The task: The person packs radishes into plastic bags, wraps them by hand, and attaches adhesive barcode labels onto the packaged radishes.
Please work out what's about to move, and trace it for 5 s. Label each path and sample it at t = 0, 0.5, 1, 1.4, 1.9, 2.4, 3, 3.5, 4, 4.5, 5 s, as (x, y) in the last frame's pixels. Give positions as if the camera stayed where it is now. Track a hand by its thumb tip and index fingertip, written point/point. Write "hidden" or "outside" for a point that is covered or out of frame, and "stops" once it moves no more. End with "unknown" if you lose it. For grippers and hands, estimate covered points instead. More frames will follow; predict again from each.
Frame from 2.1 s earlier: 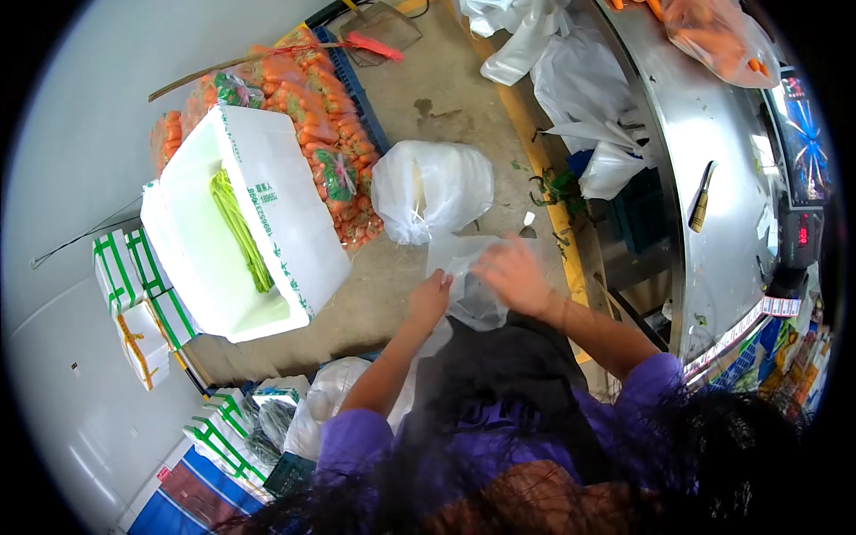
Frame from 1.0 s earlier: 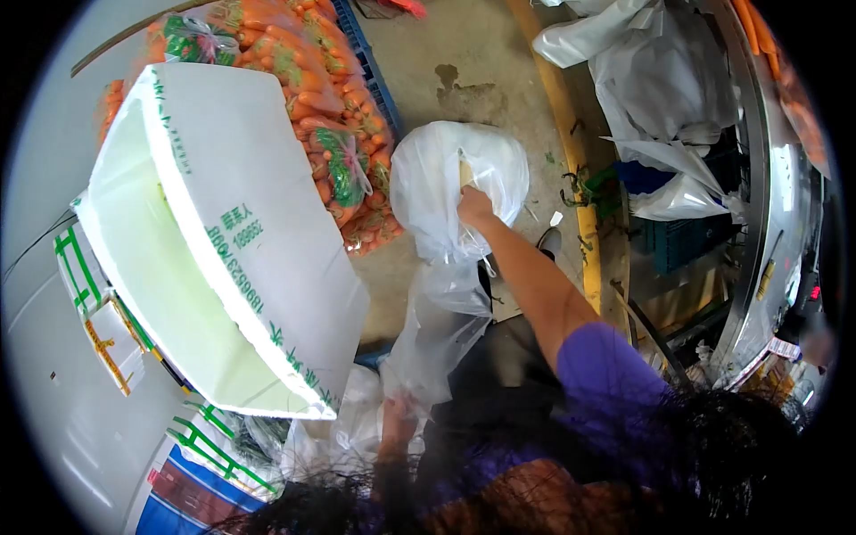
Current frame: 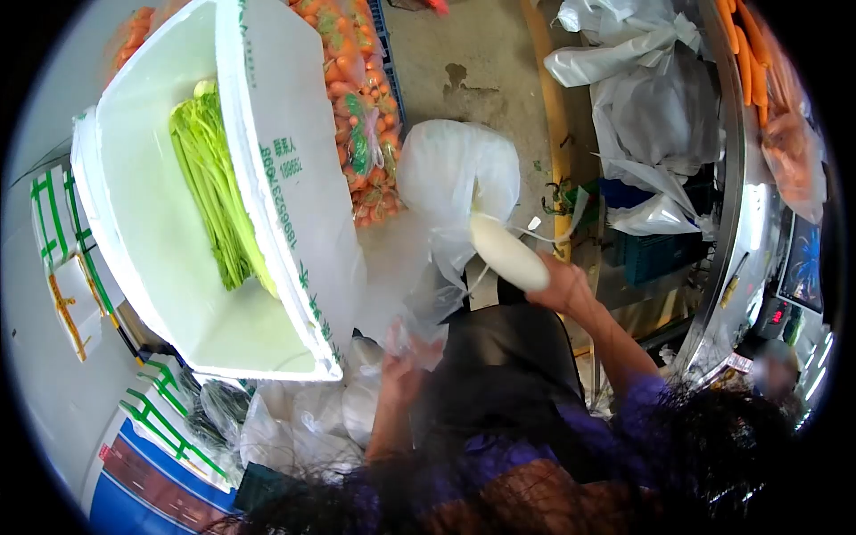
large clear plastic bag: (408, 278) (423, 293) (408, 317) (421, 329) (420, 305) (415, 301) (430, 311) (429, 300) (425, 299) (446, 328) (596, 411)
slender white radish: (510, 251) (462, 318) (382, 302) (392, 307) (387, 286) (389, 273) (399, 290) (397, 278) (396, 308) (440, 328) (523, 369)
plump white radish with green stem: hidden hidden hidden hidden hidden hidden hidden hidden (511, 217) (639, 375) (652, 425)
left hand: (410, 357)/(398, 319) (455, 381)/(452, 349) (397, 403)/(395, 379) (397, 386)/(396, 371) (400, 372)/(402, 358) (404, 362)/(403, 349) (414, 372)/(416, 360) (419, 362)/(419, 351) (405, 366)/(410, 358) (394, 361)/(391, 365) (501, 389)/(502, 392)
right hand: (531, 291)/(537, 261) (476, 341)/(474, 336) (470, 192)/(465, 195) (490, 175)/(506, 165) (491, 174)/(501, 169) (487, 162)/(487, 161) (497, 181)/(494, 174) (494, 217)/(486, 201) (539, 248)/(544, 214) (643, 438)/(636, 414) (656, 436)/(649, 428)

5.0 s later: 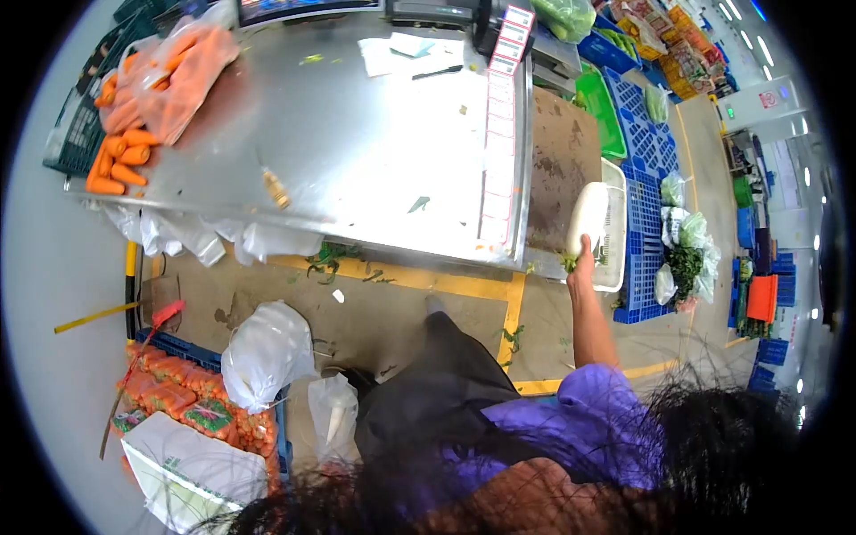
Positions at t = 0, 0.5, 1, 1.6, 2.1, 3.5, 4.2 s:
large clear plastic bag: (333, 415) (391, 343) (400, 363) (330, 394) (254, 85) (333, 121) (333, 121)
slender white radish: (334, 423) (410, 335) (412, 355) (361, 410) (239, 83) hidden hidden
plump white radish with green stem: (587, 221) (564, 184) (569, 188) (583, 192) (576, 195) stops
left hand: (333, 448)/(333, 450) (376, 418)/(377, 418) (387, 420)/(388, 418) (250, 512)/(243, 506) unknown
right hand: (585, 234)/(577, 238) (555, 198)/(575, 200) (567, 199)/(588, 201) (568, 197)/(571, 195) (515, 275)/(513, 276) (403, 314)/(404, 308) (419, 316)/(422, 310)

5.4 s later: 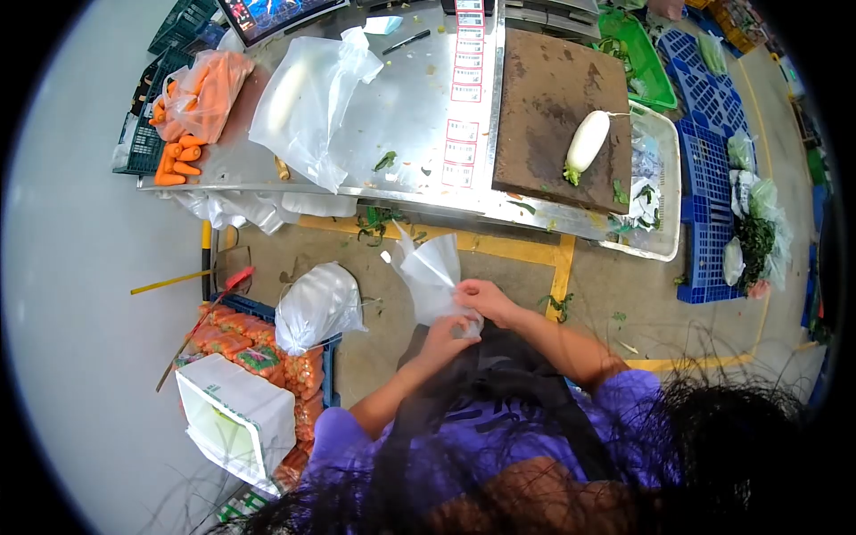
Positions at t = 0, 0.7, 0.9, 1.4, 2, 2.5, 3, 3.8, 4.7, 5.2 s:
plump white radish with green stem: (587, 142) (587, 142) (587, 142) (587, 142) (597, 138) (726, 238) (621, 214) (606, 164) (595, 148) (603, 119)
small clear plastic bag: (433, 274) (541, 276) (545, 275) (598, 214) (599, 196) (646, 174) (618, 103) (597, 138) (598, 147) (603, 127)
left hand: (474, 337)/(466, 328) (512, 231)/(511, 199) (506, 225)/(505, 211) (537, 207)/(526, 173) (555, 204)/(547, 215) (601, 132)/(592, 137) (602, 100)/(593, 97) (593, 182)/(576, 163) (562, 150)/(552, 146) (563, 114)/(561, 112)
right hand: (457, 297)/(454, 295) (552, 248)/(549, 254) (577, 242)/(574, 250) (605, 197)/(606, 203) (597, 130)/(598, 130) (747, 237)/(707, 209) (647, 205)/(616, 212) (621, 156)/(603, 153) (605, 134)/(591, 140) (636, 135)/(640, 108)

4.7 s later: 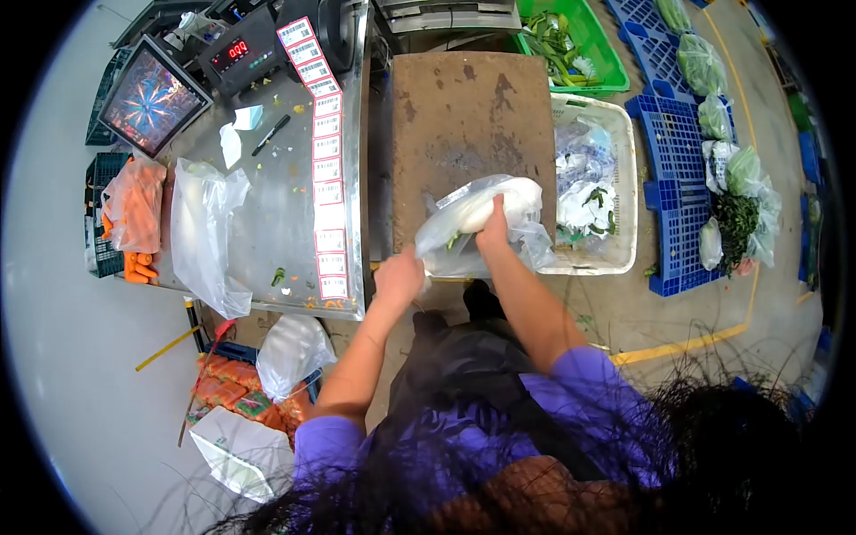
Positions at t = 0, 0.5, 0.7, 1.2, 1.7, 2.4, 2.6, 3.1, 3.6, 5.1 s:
plump white radish with green stem: (492, 207) (472, 205) (470, 211) (469, 214) (463, 233) (454, 228) (450, 214) (428, 211) (453, 205) (424, 222)
small clear plastic bag: (481, 225) (467, 223) (478, 222) (473, 222) (465, 229) (457, 218) (451, 206) (429, 213) (452, 205) (424, 223)
left hand: (416, 263)/(409, 256) (410, 224)/(411, 218) (406, 243)/(405, 232) (425, 237)/(444, 224) (502, 255)/(511, 241) (423, 198)/(433, 193) (403, 184)/(417, 176) (485, 205)/(488, 199) (472, 244)/(469, 244) (338, 287)/(337, 271)
right hand: (500, 194)/(488, 196) (523, 213)/(524, 180) (572, 217)/(570, 199) (537, 219)/(520, 219) (472, 231)/(473, 232) (528, 179)/(523, 182) (532, 168)/(533, 189) (475, 195)/(456, 175) (516, 178)/(514, 181) (398, 150)/(399, 157)

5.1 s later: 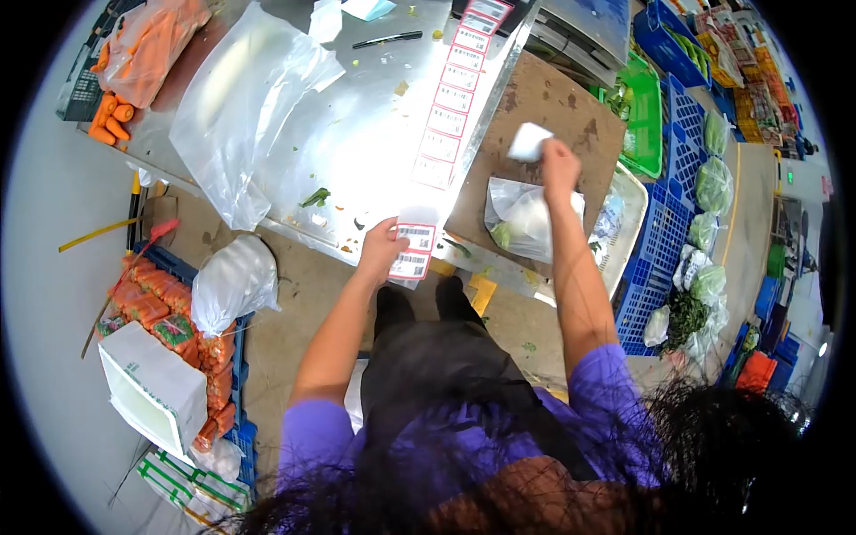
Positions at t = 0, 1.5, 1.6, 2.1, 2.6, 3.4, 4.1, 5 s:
plump white radish with green stem: (532, 218) (577, 225) (587, 237) (558, 408) (527, 470) (505, 471) hidden hidden
small clear plastic bag: (531, 219) (564, 224) (574, 234) (554, 397) (522, 474) (503, 470) hidden hidden
left hand: (407, 242)/(409, 223) (485, 264)/(479, 243) (484, 263)/(485, 245) (548, 311)/(553, 301) (539, 406)/(543, 403) (439, 401)/(445, 392) (249, 368)/(249, 364) (194, 324)/(192, 320)
right hand: (545, 143)/(539, 149) (555, 243)/(549, 238) (561, 248)/(558, 244) (543, 402)/(544, 398) (504, 482)/(504, 480) (496, 424)/(497, 419) (300, 280)/(300, 272) (222, 180)/(235, 174)

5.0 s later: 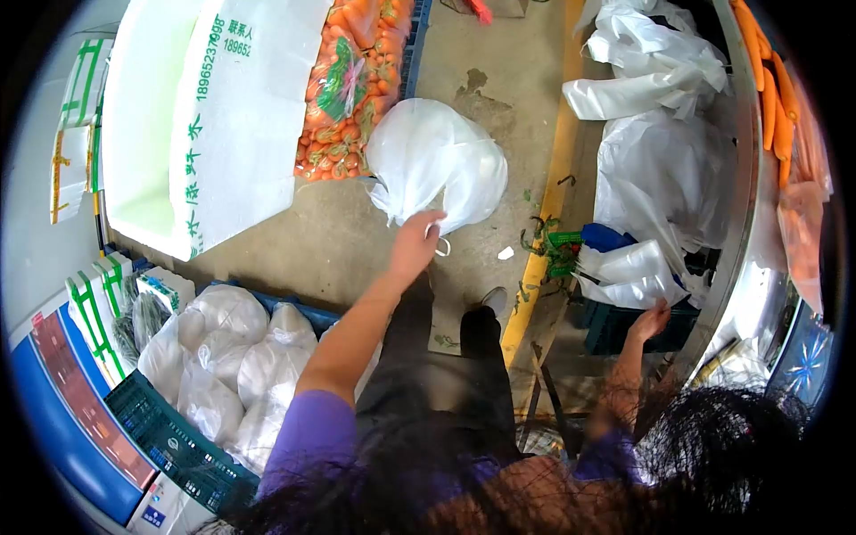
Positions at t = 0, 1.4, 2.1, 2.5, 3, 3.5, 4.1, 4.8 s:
small clear plastic bag: (635, 284) (451, 278) (392, 339) (386, 323) (381, 301) (351, 316) (373, 226) (372, 242)
white plastic sack of radishes: (436, 163) (436, 163) (436, 163) (436, 163) (436, 163) (446, 165) (456, 173) (443, 164)
left hand: (436, 227)/(441, 216) (449, 284)/(442, 267) (395, 320)/(400, 287) (347, 312)/(347, 297) (332, 326)/(346, 325) (301, 311)/(302, 303) (411, 215)/(413, 215) (379, 201)/(379, 202)
right hand: (663, 298)/(660, 304) (477, 340)/(476, 324) (453, 325)/(441, 319) (391, 319)/(397, 317) (409, 348)/(415, 340) (411, 192)/(407, 192) (459, 198)/(470, 188) (425, 180)/(425, 177)

